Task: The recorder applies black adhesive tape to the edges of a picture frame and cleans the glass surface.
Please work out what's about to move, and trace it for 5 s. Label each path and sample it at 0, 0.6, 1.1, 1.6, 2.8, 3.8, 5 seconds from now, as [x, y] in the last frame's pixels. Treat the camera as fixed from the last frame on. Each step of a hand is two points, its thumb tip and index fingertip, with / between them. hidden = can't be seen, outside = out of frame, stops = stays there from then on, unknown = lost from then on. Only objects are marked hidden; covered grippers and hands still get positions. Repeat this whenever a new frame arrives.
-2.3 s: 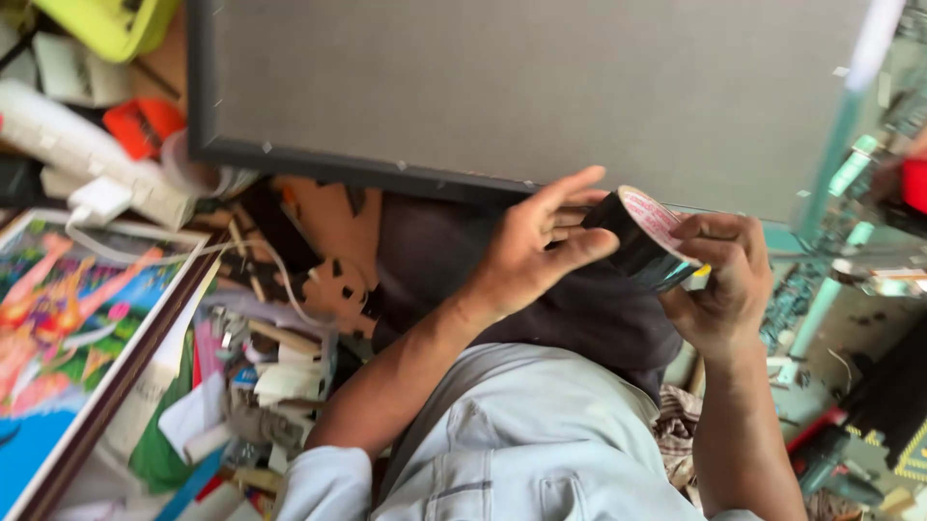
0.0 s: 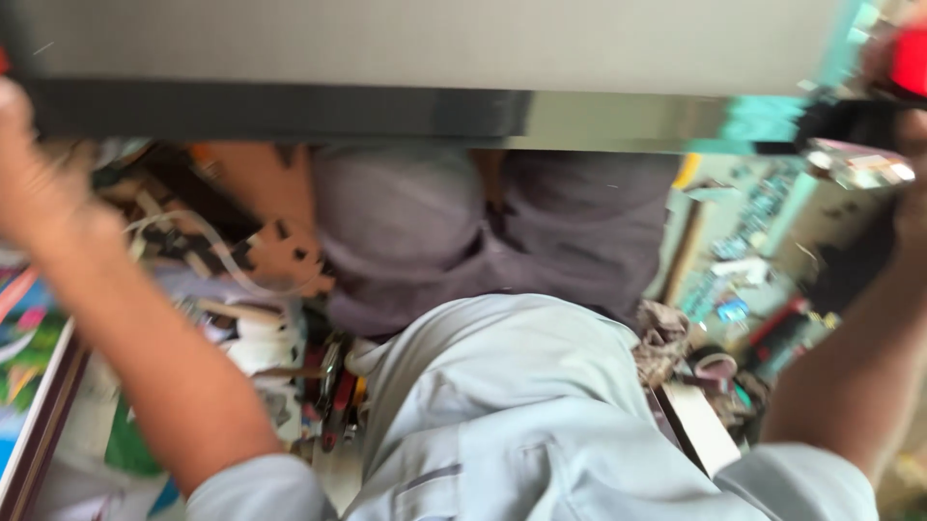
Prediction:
roll of black adhesive tape: hidden outside [886, 147] [878, 144] [748, 167] stops

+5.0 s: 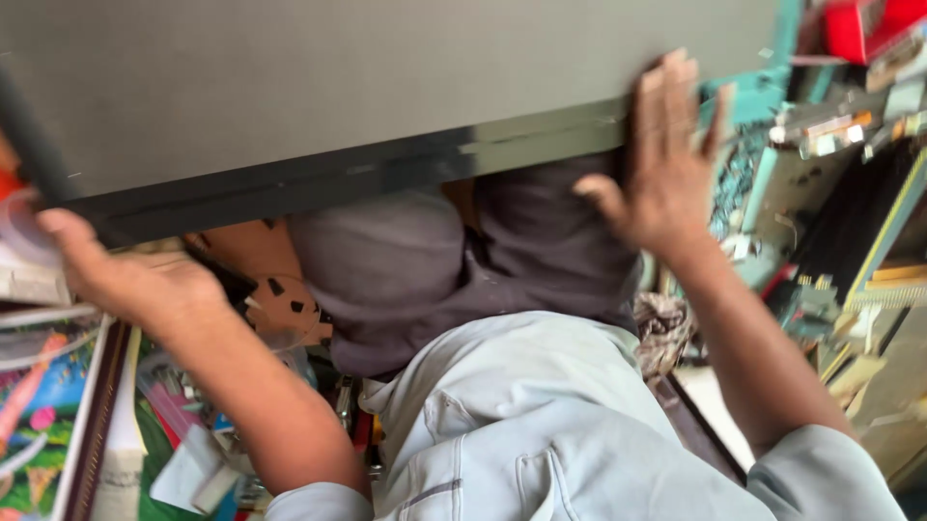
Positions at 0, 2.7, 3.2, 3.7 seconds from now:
white utility knife: hidden [799, 178] [791, 168] [792, 196]
right hand: [578, 191]/[647, 82] [821, 222]/[842, 201] [804, 207]/[822, 181] [783, 184]/[855, 137]

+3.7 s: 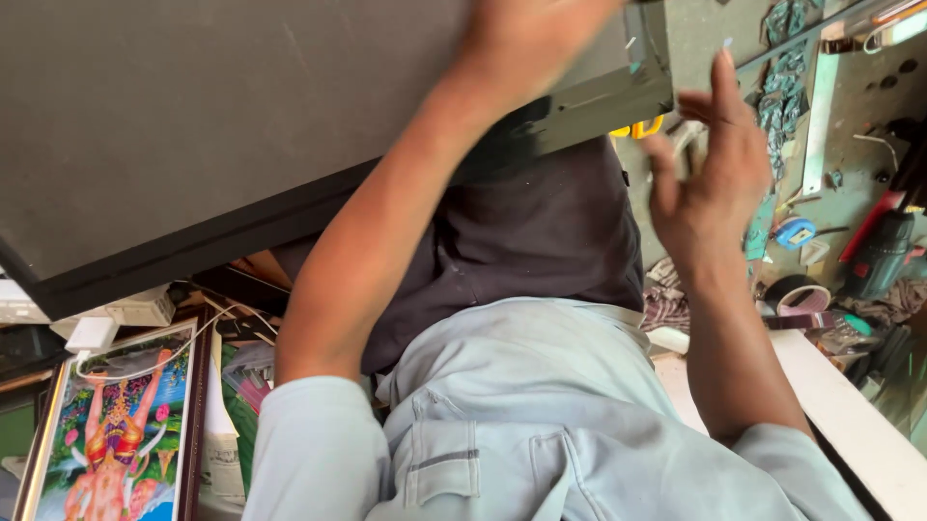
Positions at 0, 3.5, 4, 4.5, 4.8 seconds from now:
white utility knife: [685, 142] [666, 212] stops
right hand: [650, 134]/[722, 66] [712, 18]/outside [711, 25]/[745, 2] [690, 8]/[723, 7] outside

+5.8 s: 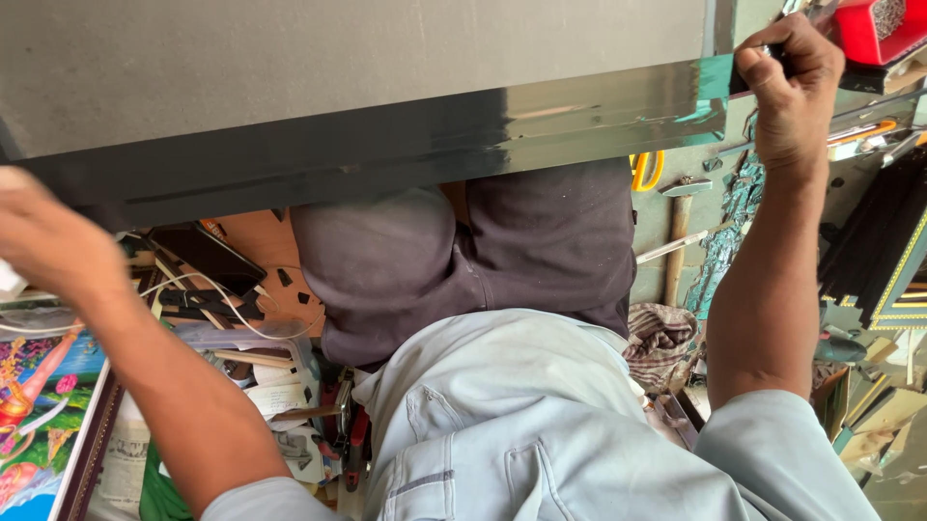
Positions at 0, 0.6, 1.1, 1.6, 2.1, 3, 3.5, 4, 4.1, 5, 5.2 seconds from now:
roll of black adhesive tape: [765, 67] [768, 66] [746, 73] hidden hidden hidden hidden [758, 141] [778, 141] [837, 88] [802, 64]
white utility knife: [672, 246] [672, 246] [672, 246] [672, 246] [672, 246] [672, 246] [672, 246] [743, 213] [734, 208] [740, 251] [733, 247]
left hand: [15, 180]/[12, 175] [491, 174]/[384, 87] [691, 167]/[722, 65] [301, 206]/[143, 117] [131, 190]/[18, 140] [193, 150]/[145, 90] unknown
right hand: [750, 61]/[749, 77] [762, 45]/[757, 66] [740, 58]/[729, 68] [670, 180]/[687, 183] [617, 163]/[683, 106] [687, 238]/[716, 260] [702, 273]/[705, 276] [734, 252]/[754, 231] [721, 243]/[746, 216] [719, 270]/[755, 242] [665, 233]/[735, 187]

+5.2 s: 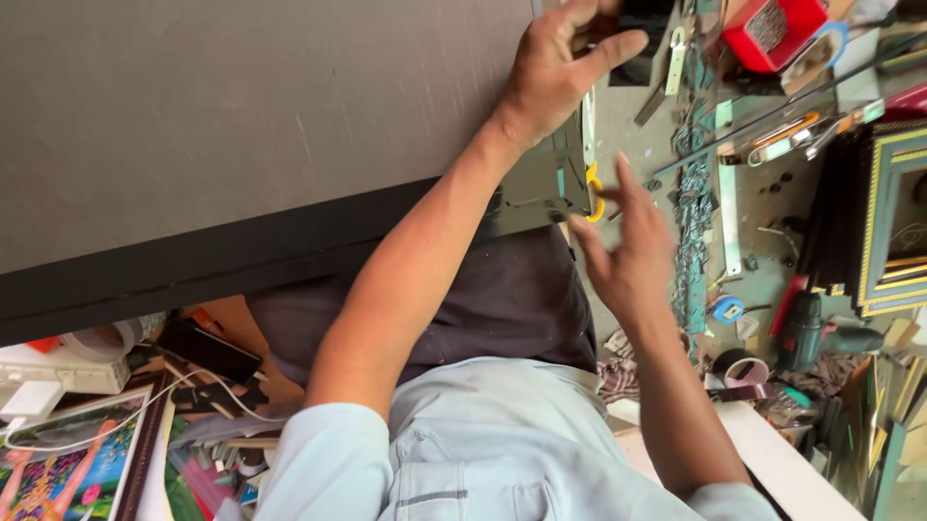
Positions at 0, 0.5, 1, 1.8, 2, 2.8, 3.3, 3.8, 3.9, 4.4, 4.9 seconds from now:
large picture frame with grey backing: [282, 137] [279, 135] [274, 134] [388, 100] [345, 139] [301, 215] stops
roll of black adhesive tape: [637, 36] [552, 211] [393, 238] [212, 224] [198, 246] [281, 299] [332, 291] [485, 181] [515, 160] [656, 58] [617, 88]
white utility knife: [620, 218] [598, 212] hidden hidden hidden hidden hidden hidden hidden hidden hidden
left hand: [643, 53]/[647, 23] [529, 254]/[524, 226] [392, 283]/[392, 271] [234, 278]/[220, 271] [212, 293]/[199, 282] [250, 346]/[196, 295] [219, 334]/[226, 340] [157, 370]/[167, 369] [162, 365]/[173, 366] [175, 347]/[176, 356] [186, 335]/[190, 346]
right hand: [573, 219]/[620, 161] [473, 326]/[506, 321] outside [540, 68]/[568, 62] [490, 127]/[501, 93] [318, 330]/[318, 301] [351, 327]/[342, 294] unknown

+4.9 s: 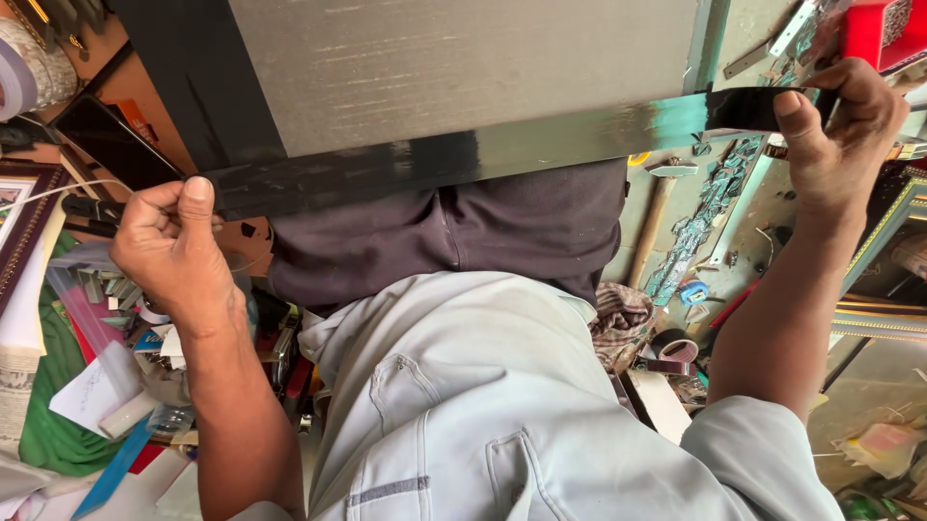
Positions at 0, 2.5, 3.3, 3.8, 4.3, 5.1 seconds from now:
roll of black adhesive tape: [804, 110] hidden hidden [691, 145] [682, 148] [726, 173]
white utility knife: hidden hidden hidden hidden [702, 202] [724, 215]
left hand: [201, 177]/[197, 193] [194, 212]/[231, 200] [232, 216]/[234, 193] [163, 152]/[108, 119] [763, 152]/[753, 102] [773, 194]/[785, 175]

